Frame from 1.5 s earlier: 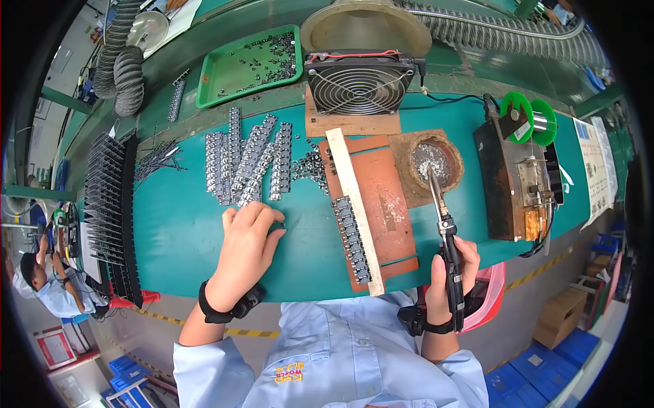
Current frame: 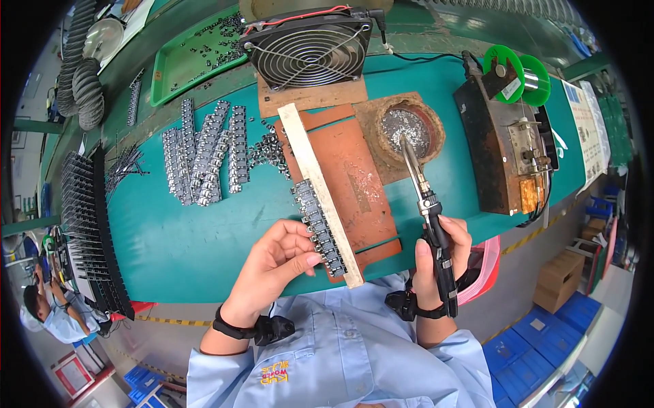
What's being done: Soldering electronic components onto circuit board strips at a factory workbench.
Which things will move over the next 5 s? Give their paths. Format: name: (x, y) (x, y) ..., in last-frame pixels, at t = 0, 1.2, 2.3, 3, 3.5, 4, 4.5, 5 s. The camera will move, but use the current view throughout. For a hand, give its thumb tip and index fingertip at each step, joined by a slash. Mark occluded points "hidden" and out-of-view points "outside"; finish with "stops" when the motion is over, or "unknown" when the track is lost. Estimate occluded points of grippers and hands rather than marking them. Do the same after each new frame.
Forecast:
soldering iron with black handle: (432, 222) (398, 306) (400, 304) (457, 227) (409, 233) (337, 238) (334, 244) (353, 235)
right hand: (416, 242)/(442, 218) (396, 334)/(411, 309) (401, 331)/(414, 305) (432, 255)/(462, 234) (388, 276)/(407, 243) (327, 299)/(343, 257) (325, 301)/(338, 261) (333, 294)/(353, 267)

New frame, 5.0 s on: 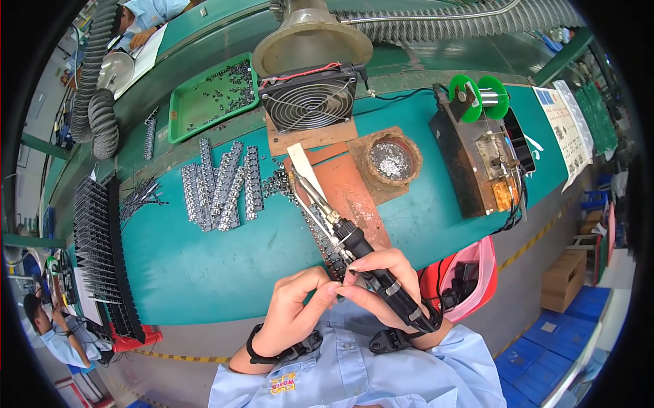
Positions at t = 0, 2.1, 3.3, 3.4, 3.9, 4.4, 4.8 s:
soldering iron with black handle: (354, 242) hidden (426, 218) (426, 218) (409, 300) (399, 298) (404, 297)
small black and silver component: hidden hidden (307, 256) (308, 253) (331, 270) stops
left hand: (335, 287)/(333, 296) (289, 209)/(287, 204) (310, 265)/(309, 259) (307, 261)/(306, 255) (326, 271)/(329, 275) stops

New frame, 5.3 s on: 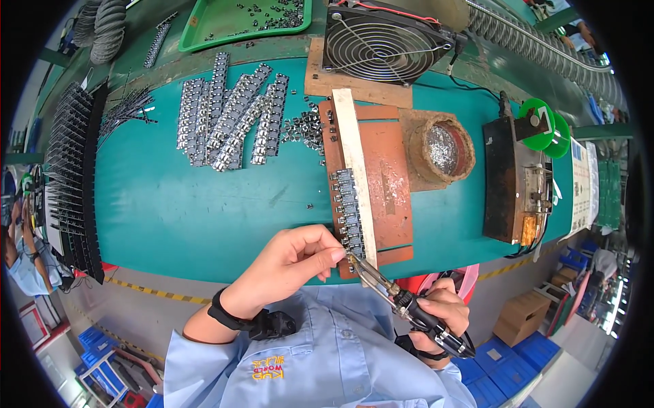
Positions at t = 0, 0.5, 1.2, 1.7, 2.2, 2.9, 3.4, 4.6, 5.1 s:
soldering iron with black handle: (408, 305) (466, 232) (455, 225) (453, 223) (452, 225) (452, 222) (426, 310) (406, 313) (443, 286)
small black and silver component: (310, 206) (310, 206) (315, 206) (325, 259) (341, 261) (344, 262) (346, 261) hidden (347, 262)
left hand: (341, 253)/(339, 259) (340, 254)/(340, 259) (305, 209)/(303, 201) (319, 264)/(316, 256) (333, 263)/(327, 246) (335, 261)/(326, 250) (340, 261)/(328, 249) unknown
right hand: (405, 333)/(421, 302) (451, 250)/(475, 224) (441, 248)/(463, 222) (440, 245)/(462, 220) (437, 248)/(461, 222) (438, 248)/(461, 221) (417, 336)/(441, 308) (404, 338)/(419, 311) (423, 319)/(445, 287)

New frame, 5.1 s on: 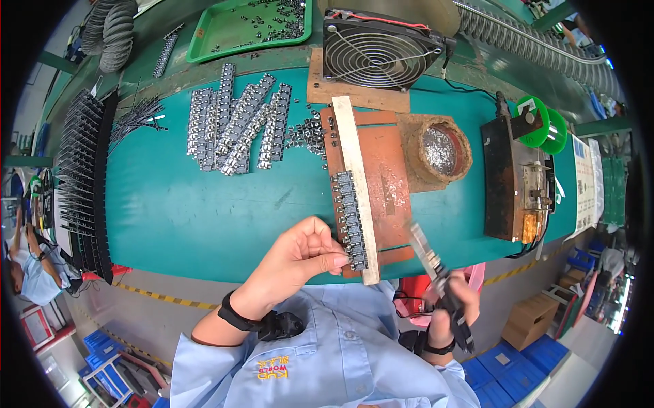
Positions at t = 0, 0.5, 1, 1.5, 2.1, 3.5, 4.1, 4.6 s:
soldering iron with black handle: (443, 284) (458, 216) (458, 220) (457, 215) (460, 220) (462, 223) (450, 223) (448, 220)
left hand: (341, 256)/(330, 247) (341, 256)/(332, 243) (290, 148)/(284, 137) (292, 149)/(289, 138) (309, 210)/(310, 201) (340, 237)/(342, 227) (336, 265)/(336, 260) unknown
right hand: (424, 316)/(445, 284) (448, 238)/(466, 210) (449, 234)/(462, 207) (452, 232)/(464, 206) (456, 236)/(469, 210) (452, 238)/(469, 213) (435, 246)/(459, 220) (432, 247)/(457, 219)

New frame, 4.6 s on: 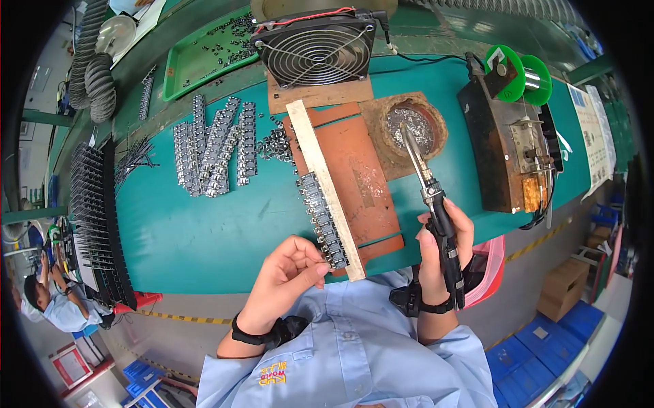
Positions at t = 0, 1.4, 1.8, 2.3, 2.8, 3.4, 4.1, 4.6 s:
soldering iron with black handle: (434, 202) (406, 311) (402, 309) (410, 309) (405, 311) (453, 209) (430, 198) (431, 200)
right hand: (422, 234)/(445, 199) (408, 339)/(416, 310) (405, 336)/(413, 307) (410, 337)/(418, 309) (409, 338)/(416, 309) (437, 231)/(458, 199) (418, 224)/(437, 190) (419, 223)/(438, 191)

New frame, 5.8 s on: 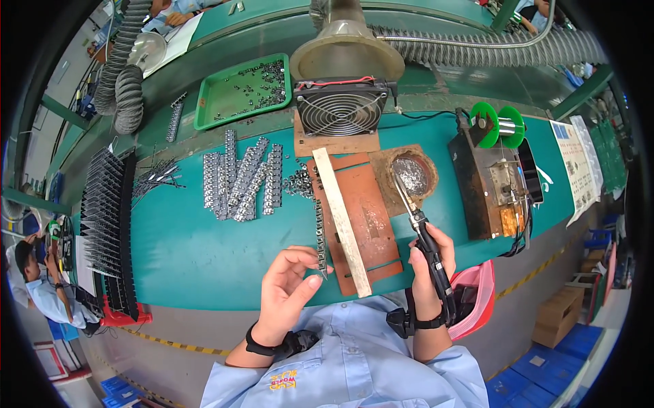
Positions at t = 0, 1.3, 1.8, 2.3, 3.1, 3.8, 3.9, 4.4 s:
long circuit board strip: (321, 240) (172, 125) stops
short circuit board strip: hidden hidden hidden hidden (212, 171) (226, 189) (258, 214) (339, 255)
left hand: (319, 281)/(314, 263) (158, 143)/(154, 136) (167, 135)/(165, 129) (214, 157)/(206, 155) (216, 175)/(205, 167) (226, 196)/(222, 180) (250, 217)/(250, 195) (334, 255)/(332, 243)

